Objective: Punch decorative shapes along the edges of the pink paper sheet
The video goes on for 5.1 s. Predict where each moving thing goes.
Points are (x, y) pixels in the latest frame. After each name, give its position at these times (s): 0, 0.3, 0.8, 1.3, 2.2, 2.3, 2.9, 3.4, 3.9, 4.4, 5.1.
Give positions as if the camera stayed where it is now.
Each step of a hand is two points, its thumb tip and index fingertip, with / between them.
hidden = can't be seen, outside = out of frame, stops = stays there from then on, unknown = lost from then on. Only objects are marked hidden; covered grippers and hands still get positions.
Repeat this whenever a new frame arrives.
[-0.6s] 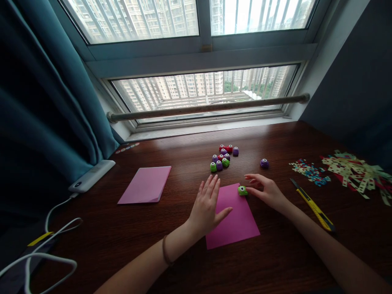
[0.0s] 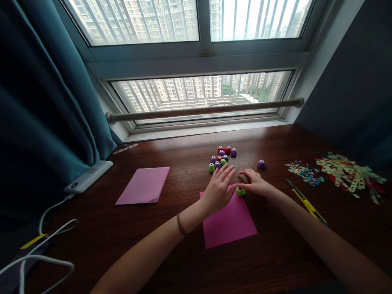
green craft punch: (241, 192) (243, 192) (242, 193) (239, 190) (257, 170) stops
left hand: (237, 187)/(238, 172) (246, 204)/(242, 184) (243, 199)/(242, 185) (230, 217)/(227, 193) (224, 218)/(226, 195) stops
right hand: (237, 185)/(239, 174) (239, 188)/(239, 176) (238, 187)/(239, 178) (240, 195)/(238, 188) (241, 195)/(241, 193) (240, 194)/(241, 195) (251, 178)/(253, 180) (296, 160)/(297, 156) (252, 175)/(251, 176) (226, 168)/(227, 165) (225, 166)/(222, 158)

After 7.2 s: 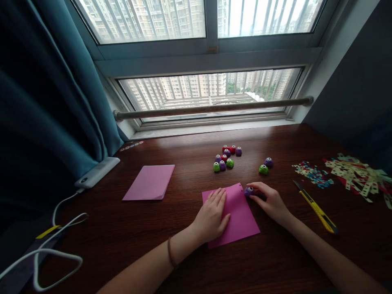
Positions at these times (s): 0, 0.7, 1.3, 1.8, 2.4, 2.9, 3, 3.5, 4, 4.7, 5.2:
purple craft punch: (249, 192) (248, 193) (248, 195) (244, 196) (246, 197) (246, 198) (246, 198) (245, 195) (259, 175) stops
right hand: (252, 196)/(247, 187) (252, 196)/(247, 188) (252, 199)/(247, 189) (249, 200)/(244, 191) (243, 191)/(243, 178) (244, 191)/(244, 178) (244, 192)/(243, 179) (244, 201)/(243, 193) (258, 177)/(260, 172) (247, 192)/(247, 194) (246, 196)/(244, 197)

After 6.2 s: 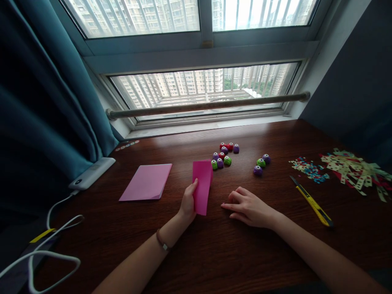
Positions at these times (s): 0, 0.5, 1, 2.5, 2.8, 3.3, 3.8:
magenta paper sheet: (202, 186) (224, 204) (219, 199) stops
left hand: (199, 179)/(204, 183) (225, 205)/(226, 189) (217, 194)/(221, 189) stops
right hand: (233, 217)/(221, 207) (239, 193)/(236, 193) (236, 194)/(239, 195) (239, 191)/(241, 194) (237, 197)/(238, 197) (237, 196)/(239, 196) (238, 193)/(240, 195)

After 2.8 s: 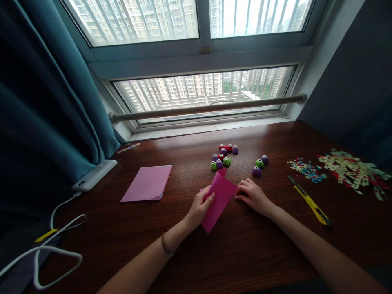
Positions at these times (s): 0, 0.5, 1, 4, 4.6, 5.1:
magenta paper sheet: (219, 198) (219, 199) (218, 199) (226, 212) stops
left hand: (216, 192)/(220, 188) (216, 193)/(220, 188) (216, 193)/(220, 188) outside/(81, 292) unknown
right hand: (236, 197)/(237, 197) (236, 196)/(237, 196) (237, 193)/(239, 195) (284, 164)/(283, 162) (283, 165)/(283, 162) (257, 177)/(257, 175)

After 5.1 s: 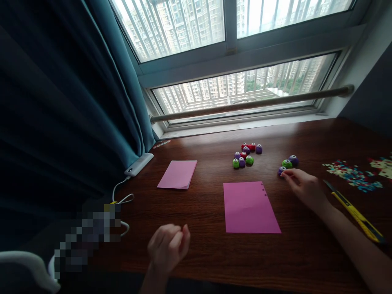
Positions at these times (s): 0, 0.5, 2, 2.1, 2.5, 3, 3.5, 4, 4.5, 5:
green craft punch: (235, 163) (235, 163) hidden (235, 162) (235, 157) (274, 181) (271, 179) (273, 187) (272, 189) (270, 191)
left hand: (184, 226)/(184, 234) (234, 166)/(231, 162) unknown
right hand: (284, 176)/(283, 174) (277, 178)/(275, 174) unknown

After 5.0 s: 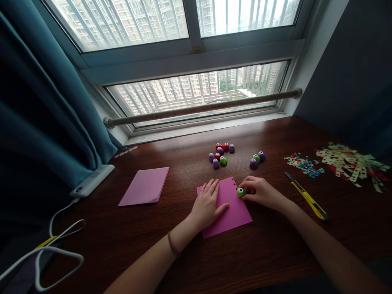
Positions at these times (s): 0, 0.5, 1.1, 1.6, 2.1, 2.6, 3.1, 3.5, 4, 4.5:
green craft punch: (241, 192) (240, 194) (241, 195) (242, 197) (241, 196) (246, 181) (255, 169) stops
left hand: (228, 205)/(222, 183) (229, 204)/(222, 180) (241, 199)/(241, 186) (240, 200)/(240, 187) (238, 197)/(239, 184) (226, 209)/(222, 186) (221, 207)/(223, 187) (219, 207)/(222, 188) unknown
right hand: (242, 197)/(238, 191) (240, 196)/(237, 186) (239, 188)/(238, 177) (239, 188)/(238, 179) (238, 188)/(238, 178) (246, 185)/(246, 179) (254, 170)/(258, 164) (238, 197)/(237, 195) (240, 191)/(242, 192) (238, 196)/(238, 197)

